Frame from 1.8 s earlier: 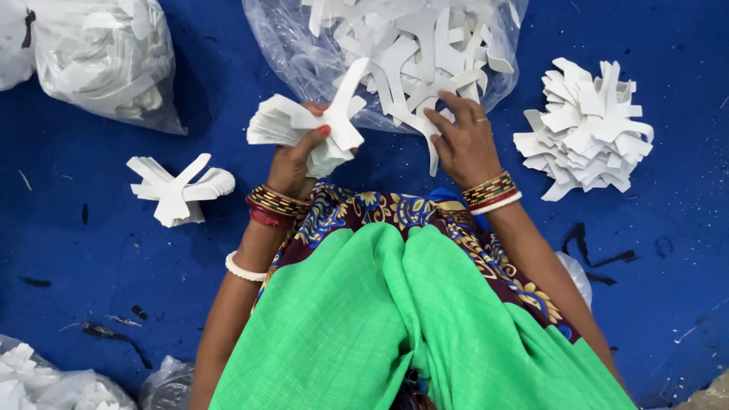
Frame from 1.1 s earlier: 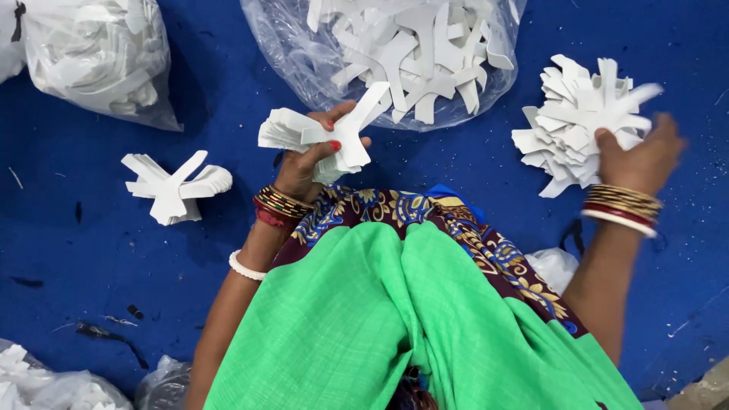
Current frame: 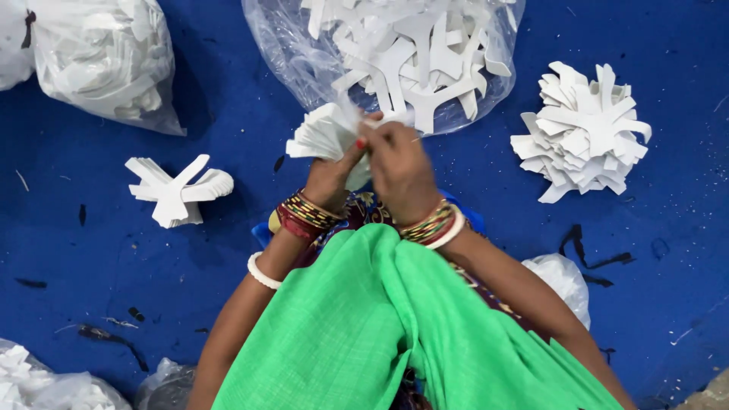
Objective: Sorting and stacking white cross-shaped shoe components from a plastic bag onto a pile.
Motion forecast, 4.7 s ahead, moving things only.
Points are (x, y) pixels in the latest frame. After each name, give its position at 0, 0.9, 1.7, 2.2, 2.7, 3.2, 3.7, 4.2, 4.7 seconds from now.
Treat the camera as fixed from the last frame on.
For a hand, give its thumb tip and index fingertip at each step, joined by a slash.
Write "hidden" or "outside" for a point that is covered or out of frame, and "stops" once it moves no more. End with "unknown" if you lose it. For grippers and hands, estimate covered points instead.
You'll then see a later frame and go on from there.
stack of white shoe components: (330, 137) (312, 144) (319, 154) (308, 145) (313, 147) (315, 144) (314, 142) (306, 144) (301, 141)
white cross-shaped shoe component: hidden hidden hidden (599, 100) (607, 114) (607, 114) hidden hidden hidden
white cross-shaped shoe component: hidden hidden hidden hidden hidden (482, 91) (607, 113) (599, 114) (599, 114)
white cross-shaped shoe component: hidden hidden hidden hidden hidden hidden hidden (421, 78) (432, 68)
left hand: (361, 139)/(364, 111) (332, 140)/(337, 123) (332, 156)/(334, 135) (324, 146)/(327, 126) (331, 148)/(333, 127) (331, 145)/(336, 126) (330, 142)/(330, 119) (324, 143)/(325, 122) (320, 139)/(322, 120)
right hand: (372, 151)/(363, 124) (444, 58)/(441, 47) (415, 41)/(392, 17) (614, 92)/(632, 80) (397, 86)/(408, 58) (506, 109)/(507, 89) (632, 142)/(623, 120) (413, 91)/(417, 71) (451, 84)/(455, 68)

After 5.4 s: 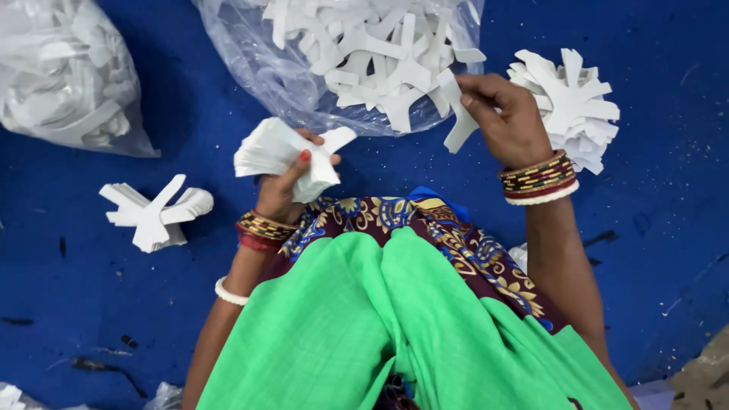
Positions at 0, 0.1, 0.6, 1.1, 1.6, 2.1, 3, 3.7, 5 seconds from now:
stack of white shoe components: (287, 156) (301, 157) (305, 162) (281, 150) (278, 150) (301, 151) (305, 153) (286, 152) (282, 149)
white cross-shaped shoe component: (460, 112) (431, 127) (340, 148) hidden hidden hidden hidden hidden hidden
white cross-shaped shoe component: hidden hidden hidden (426, 76) (604, 82) (590, 111) hidden hidden hidden
white cross-shaped shoe component: hidden hidden hidden hidden (440, 134) (444, 128) (602, 101) (588, 115) hidden
white cross-shaped shoe component: hidden hidden hidden hidden hidden hidden hidden (415, 90) (591, 114)
left hand: (307, 155)/(310, 134) (323, 159)/(328, 136) (329, 164)/(329, 137) (297, 148)/(304, 127) (293, 145)/(294, 124) (317, 152)/(321, 129) (324, 156)/(330, 134) (305, 150)/(308, 129) (301, 145)/(304, 124)
right hand: (465, 98)/(456, 82) (435, 111)/(426, 93) (337, 136)/(337, 130) (439, 91)/(442, 81) (619, 99)/(629, 95) (441, 124)/(457, 118) (612, 100)/(604, 99) (416, 109)/(432, 96) (564, 109)/(589, 98)

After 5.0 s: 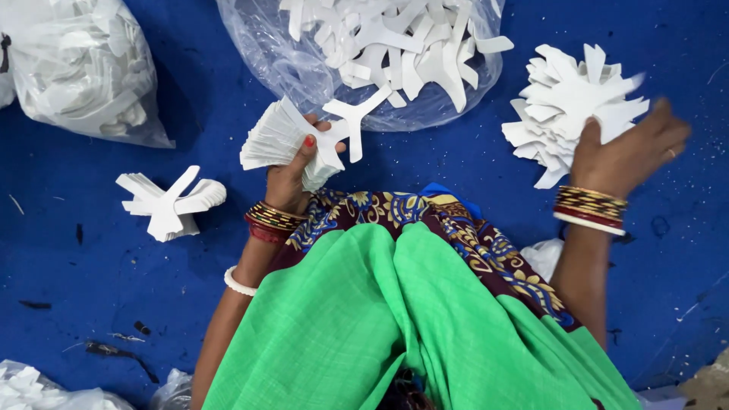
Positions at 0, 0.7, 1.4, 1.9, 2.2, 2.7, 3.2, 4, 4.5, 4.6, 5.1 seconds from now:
stack of white shoe components: (292, 143) (294, 145) (306, 151) (297, 146) (295, 144) (289, 142) (287, 143) (299, 144) (260, 152) (229, 155) outside
white cross-shaped shoe component: (354, 114) (385, 135) hidden hidden hidden hidden hidden hidden hidden hidden hidden
white cross-shaped shoe component: hidden hidden (432, 64) (427, 62) (468, 97) (583, 101) (583, 101) (583, 101) hidden hidden hidden
white cross-shaped shoe component: hidden hidden hidden hidden hidden hidden (450, 98) (433, 122) (637, 118) (628, 128) (611, 161)
left hand: (311, 140)/(314, 118) (312, 145)/(316, 125) (316, 148)/(325, 131) (306, 138)/(318, 124) (307, 140)/(314, 122) (300, 136)/(305, 117) (299, 137)/(304, 120) (319, 143)/(325, 124) (277, 151)/(285, 127) (249, 155)/(256, 126) outside
right hand: (581, 107)/(607, 96) (413, 146)/(412, 131) (417, 85)/(420, 75) (405, 94)/(420, 86) (471, 120)/(481, 106) (491, 124)/(495, 122) (451, 105)/(456, 98) (442, 131)/(436, 95) (653, 123)/(662, 76) (645, 124)/(643, 79) (512, 61)/(491, 47)

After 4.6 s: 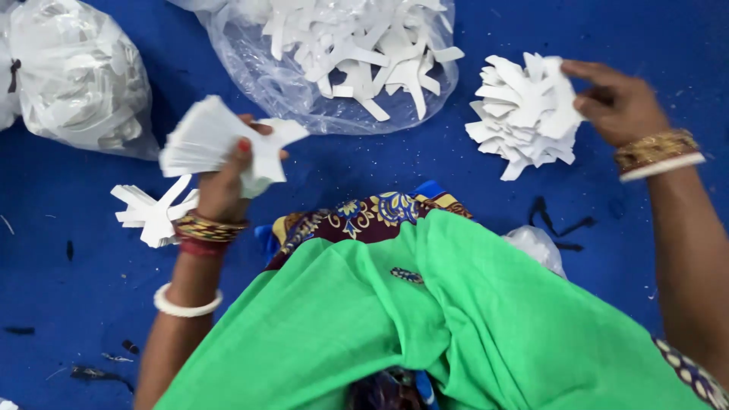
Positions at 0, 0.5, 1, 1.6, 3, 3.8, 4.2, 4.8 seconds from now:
stack of white shoe components: (226, 145) (24, 122) (144, 34) (209, 39) (173, 5) outside (201, 13) (203, 16)
white cross-shaped shoe component: (562, 105) (553, 134) hidden hidden hidden hidden hidden hidden
white cross-shaped shoe component: hidden hidden (365, 72) (307, 31) hidden hidden hidden hidden
white cross-shaped shoe component: hidden hidden hidden hidden (338, 91) (338, 91) (338, 91) (327, 103)
left hand: (244, 142)/(249, 121) (40, 119)/(62, 67) (161, 3)/outside (251, 50)/(272, 15) outside outside outside (249, 5)/outside
right hand: (576, 103)/(567, 66) (462, 57)/(444, 48) (369, 82)/(372, 70) outside outside outside (357, 80)/(361, 58) (330, 114)/(328, 98)

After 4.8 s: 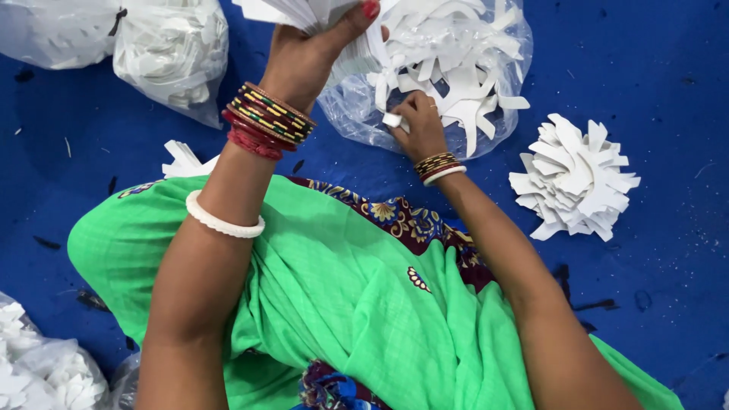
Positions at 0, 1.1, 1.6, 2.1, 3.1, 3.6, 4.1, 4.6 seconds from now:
stack of white shoe components: (319, 17) (367, 36) (336, 20) (332, 25) (329, 71) (347, 100) (357, 97) (364, 106)
white cross-shaped shoe component: (395, 118) (427, 38) hidden hidden hidden hidden hidden hidden
white cross-shaped shoe component: hidden hidden hidden hidden (484, 98) (496, 100) (488, 111) (428, 110)
left hand: (365, 18)/outside (402, 75)/(401, 40) (368, 21)/(384, 5) (364, 28)/(373, 8) (359, 72)/(355, 50) (372, 105)/(370, 86) (386, 109)/(391, 88) (390, 125)/(399, 102)
right hand: (392, 128)/(395, 113) (428, 36)/(427, 31) (461, 65)/(458, 72) (449, 100)/(461, 68) (545, 160)/(553, 150) (468, 122)/(496, 114) (479, 120)/(470, 117) (423, 122)/(423, 113)

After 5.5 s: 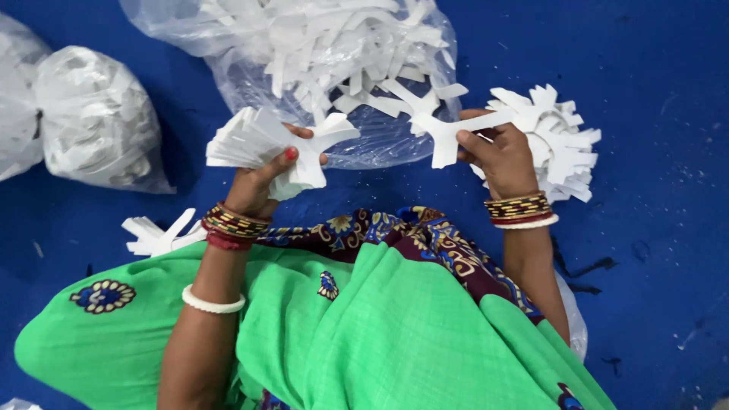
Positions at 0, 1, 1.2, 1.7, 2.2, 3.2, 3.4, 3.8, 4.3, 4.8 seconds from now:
stack of white shoe components: (271, 146) (269, 143) (260, 144) (265, 145) (272, 143) (288, 158) (283, 155) (290, 156) (261, 145) (289, 158)
white cross-shaped shoe component: (447, 132) (558, 147) (558, 147) (558, 147) hidden hidden hidden hidden hidden hidden
white cross-shaped shoe component: hidden hidden hidden (466, 133) (581, 129) (618, 93) stops
white cross-shaped shoe component: hidden hidden hidden (408, 121) (423, 125) (337, 146) (338, 154) (329, 150) hidden hidden
white cross-shaped shoe component: hidden hidden hidden hidden (358, 97) (358, 97) (358, 97) (358, 97) (377, 112) (342, 143)
left hand: (294, 154)/(296, 129) (293, 146)/(291, 124) (285, 148)/(284, 127) (294, 148)/(291, 125) (301, 145)/(298, 124) (320, 161)/(317, 136) (312, 158)/(311, 133) (321, 163)/(323, 138) (288, 142)/(281, 123) (324, 158)/(327, 143)
right hand: (460, 135)/(463, 118) (451, 132)/(449, 121) (392, 119)/(403, 92) (411, 136)/(422, 118) (508, 125)/(528, 108) (343, 145)/(348, 132) (354, 147)/(362, 135) (335, 144)/(346, 138) (389, 117)/(400, 111) (367, 126)/(377, 116)

